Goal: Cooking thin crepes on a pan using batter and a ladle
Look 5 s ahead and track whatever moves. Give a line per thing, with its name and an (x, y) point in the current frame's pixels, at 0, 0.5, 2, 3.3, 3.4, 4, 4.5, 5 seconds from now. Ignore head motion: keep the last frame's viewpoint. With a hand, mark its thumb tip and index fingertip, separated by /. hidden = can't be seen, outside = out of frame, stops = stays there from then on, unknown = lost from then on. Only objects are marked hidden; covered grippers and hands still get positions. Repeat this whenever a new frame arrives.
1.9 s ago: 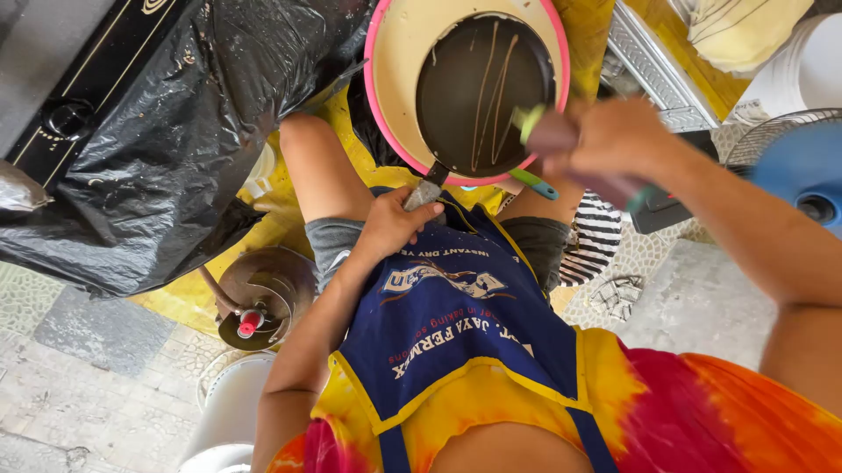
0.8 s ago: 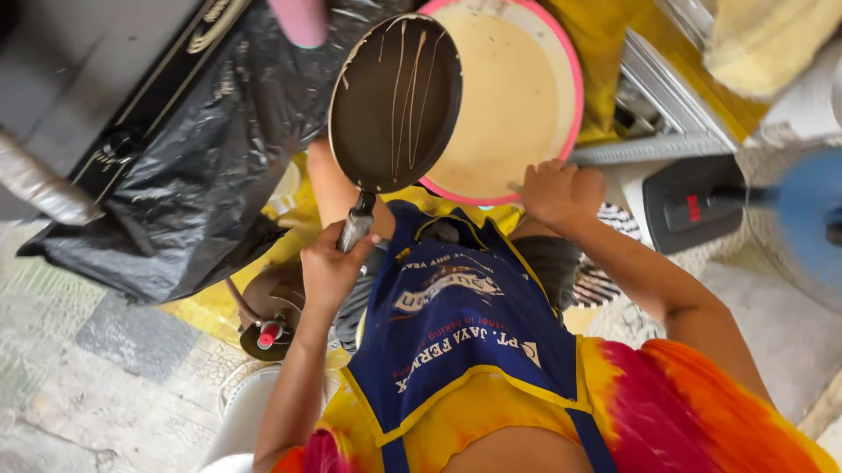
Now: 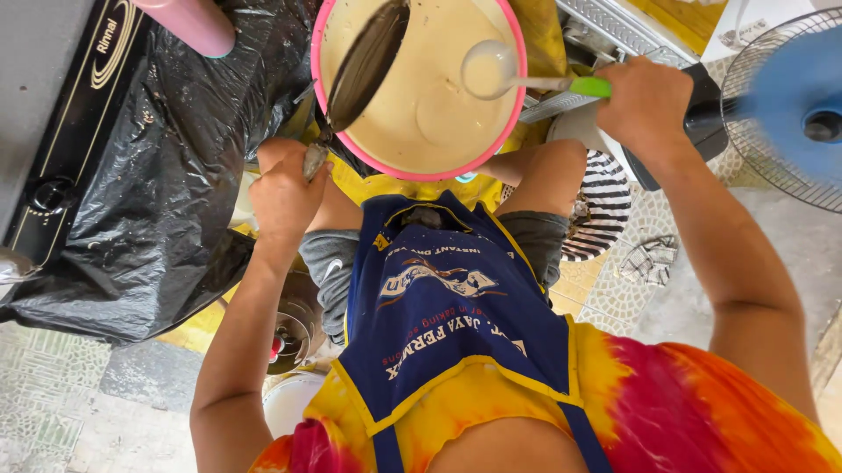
black frying pan with wrapped handle: (367, 63) (363, 49) (455, 90) (458, 86) (441, 91) (429, 100) (437, 77) (417, 46)
ladle with green handle: (533, 80) (453, 52) (512, 70) (516, 29) (515, 32) (483, 58) (492, 123) (483, 154)
left hand: (328, 168)/(302, 157) (344, 123)/(334, 148) (410, 179)/(396, 178) (411, 195)/(401, 202) (393, 187)/(380, 195) (390, 187)/(378, 193) (349, 173)/(339, 151) (372, 163)/(350, 146)
right hand: (615, 108)/(596, 75) (548, 108)/(526, 71) (574, 139)/(577, 105) (604, 103)/(587, 61) (594, 116)/(586, 67) (553, 125)/(549, 97) (536, 158)/(528, 139) (503, 169)/(496, 154)

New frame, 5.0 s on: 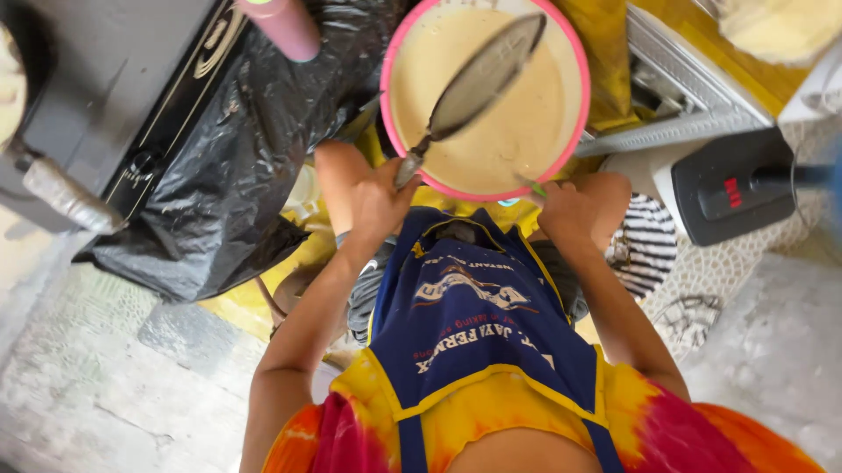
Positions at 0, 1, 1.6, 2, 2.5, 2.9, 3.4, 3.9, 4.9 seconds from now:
black frying pan with wrapped handle: (485, 76) (149, 38) outside outside outside stops
black frying pan with wrapped handle: (11, 92) outside outside outside outside outside (128, 163) (446, 138) (325, 108)
squeeze bottle with green cap: (283, 24) (283, 24) (283, 24) (283, 24) (283, 24) (291, 21) (301, 17) (518, 147) (469, 67)
ladle with green handle: (530, 185) hidden (546, 206) stops
thin striped crepe: (8, 85) hidden outside (775, 15) stops
left hand: (424, 179)/(406, 160) (158, 191)/(172, 201) (3, 238)/(77, 187) (234, 224)/(274, 238) (329, 161)/(352, 164) (422, 176)/(389, 147) (276, 270)/(276, 289) (431, 240)/(414, 254) (357, 249)/(350, 265)
right hand: (548, 203)/(544, 188) outside (650, 139)/(609, 106) (805, 35)/outside unknown

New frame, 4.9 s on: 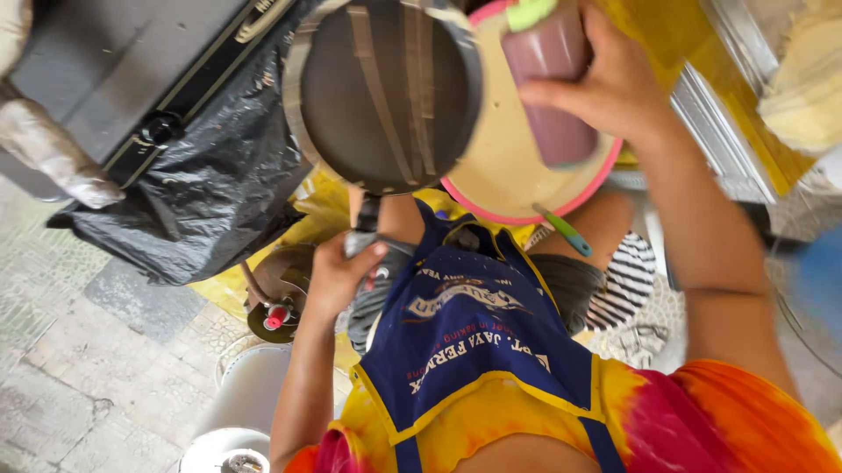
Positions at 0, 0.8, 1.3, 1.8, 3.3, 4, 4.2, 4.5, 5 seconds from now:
black frying pan with wrapped handle: (384, 92) (488, 35) (691, 203) (667, 305) (671, 328) (613, 68) (527, 63) (504, 95) (482, 109)
squeeze bottle with green cap: (550, 81) outside stops
ladle with green handle: (562, 229) (562, 229) (562, 229) (562, 229) (562, 229) (562, 229) (562, 229) (547, 219) (633, 163)
green plastic spatula: hidden hidden (716, 259) (674, 341) (716, 357) (706, 93) hidden hidden hidden
left hand: (384, 246)/(373, 261) (457, 195)/(447, 194) (613, 248)/(591, 254) (612, 320)/(589, 316) (618, 343)/(594, 334) (532, 238)/(516, 243) (489, 225)/(471, 240) (464, 222)/(448, 235) (431, 204)/(397, 222)

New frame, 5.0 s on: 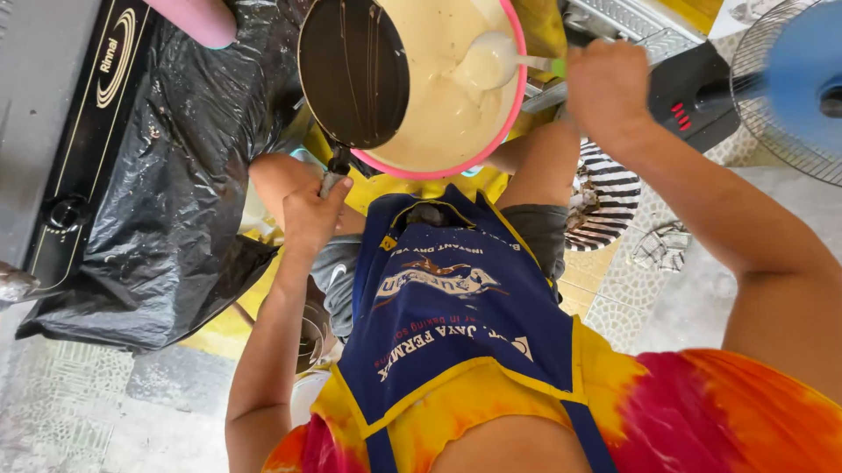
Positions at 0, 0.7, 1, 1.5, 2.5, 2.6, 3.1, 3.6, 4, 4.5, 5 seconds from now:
black frying pan with wrapped handle: (353, 71) (371, 26) (359, 27) (420, 20) (479, 63) (479, 62) (398, 51) (422, 64) (415, 48) (390, 38) outside
ladle with green handle: (526, 62) (467, 35) outside (454, 67) (505, 47) (495, 46) (529, 60) (489, 133) (481, 153) (498, 165) (498, 165)
left hand: (349, 180)/(324, 208) (353, 115)/(355, 145) (341, 141)/(359, 160) (400, 122)/(408, 146) (430, 179)/(425, 192) (428, 179)/(424, 193) (361, 165)/(333, 169) (348, 156)/(327, 156) (360, 159)/(353, 158) (391, 143)/(387, 162) outside
right hand: (588, 82)/(582, 74) (567, 94)/(550, 51) (555, 76)/(546, 23) (544, 117)/(530, 84) (570, 120)/(573, 82) (566, 121)/(568, 81) (579, 132)/(582, 103) (521, 156)/(514, 146) (493, 169)/(493, 151) outside outside

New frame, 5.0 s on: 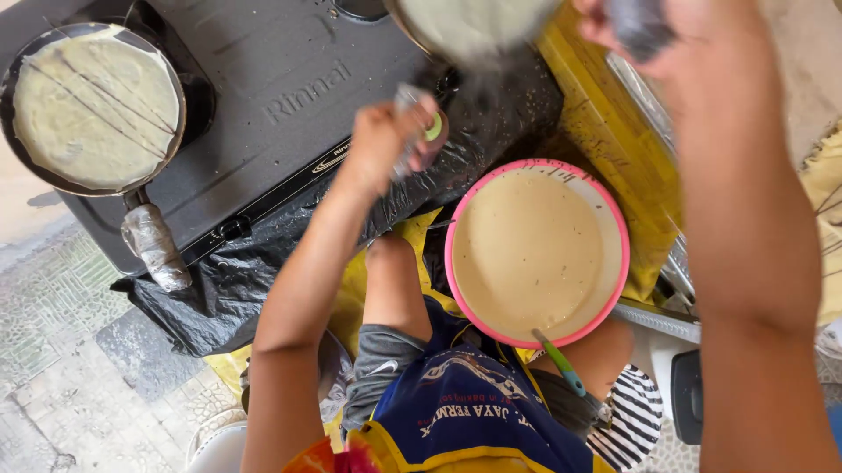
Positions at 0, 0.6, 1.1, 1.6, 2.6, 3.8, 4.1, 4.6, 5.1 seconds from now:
black frying pan with wrapped handle: (471, 20) outside (356, 93) stops
black frying pan with wrapped handle: (638, 24) (797, 242) (825, 279) (765, 162) (403, 243) (380, 212) (219, 234) (505, 265) (523, 266)
squeeze bottle with green cap: (432, 131) (432, 131) (432, 131) (432, 131) (531, 245) (555, 206) (412, 156) (416, 166) (416, 166)
ladle with green handle: (559, 361) (559, 361) (559, 361) (559, 361) (559, 361) (559, 361) (559, 361) (561, 356) (647, 331)
thin striped crepe: hidden (791, 241) (811, 292) stops
left hand: (432, 107)/(428, 128) (358, 48)/(370, 63) (400, 250)/(395, 282) (635, 328)/(620, 283) (395, 358)/(383, 378) (374, 377)/(365, 388) (321, 400)/(318, 398) (435, 349)/(409, 348) (444, 310)/(416, 304)
right hand: outside (768, 378)/(737, 332) (784, 312)/outside (721, 256)/(691, 268) (502, 232)/(530, 201) (529, 198)/(570, 166) (388, 178)/(433, 133) (575, 364)/(576, 370) (698, 384)/(701, 374)

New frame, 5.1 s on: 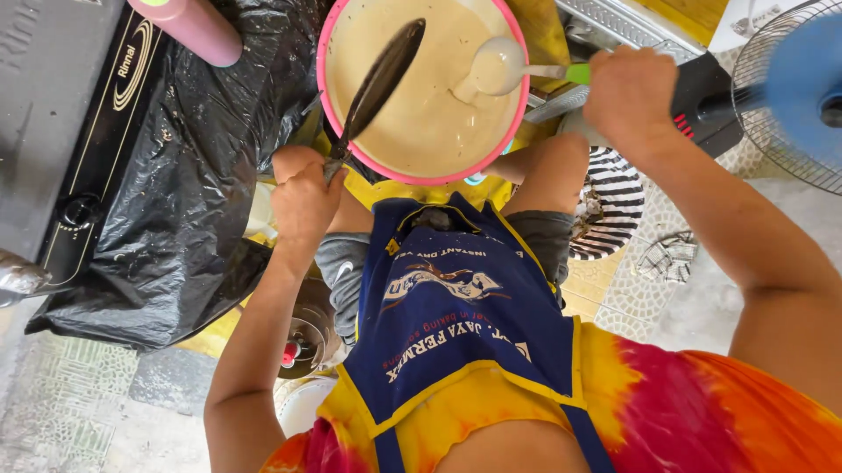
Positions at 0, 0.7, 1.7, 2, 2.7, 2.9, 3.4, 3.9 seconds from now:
black frying pan with wrapped handle: (384, 79) (348, 44) (437, 83) (448, 68) (433, 52) (412, 40) (433, 80) (406, 60)
ladle with green handle: (537, 71) (456, 39) (482, 57) (520, 49) (539, 50) (526, 78) (496, 142) (469, 163)
left hand: (345, 173)/(316, 183) (336, 125)/(337, 155) (404, 145)/(397, 168) (409, 174)/(400, 189) (402, 169)/(389, 190) (362, 157)/(333, 161) (347, 160)/(344, 169) (369, 174)/(356, 171)
right hand: (604, 91)/(605, 80) (553, 93)/(539, 51) (548, 118)/(551, 85) (574, 120)/(581, 87) (592, 123)/(598, 95) (576, 133)/(577, 112) (523, 159)/(518, 147) (467, 176)/(475, 157)

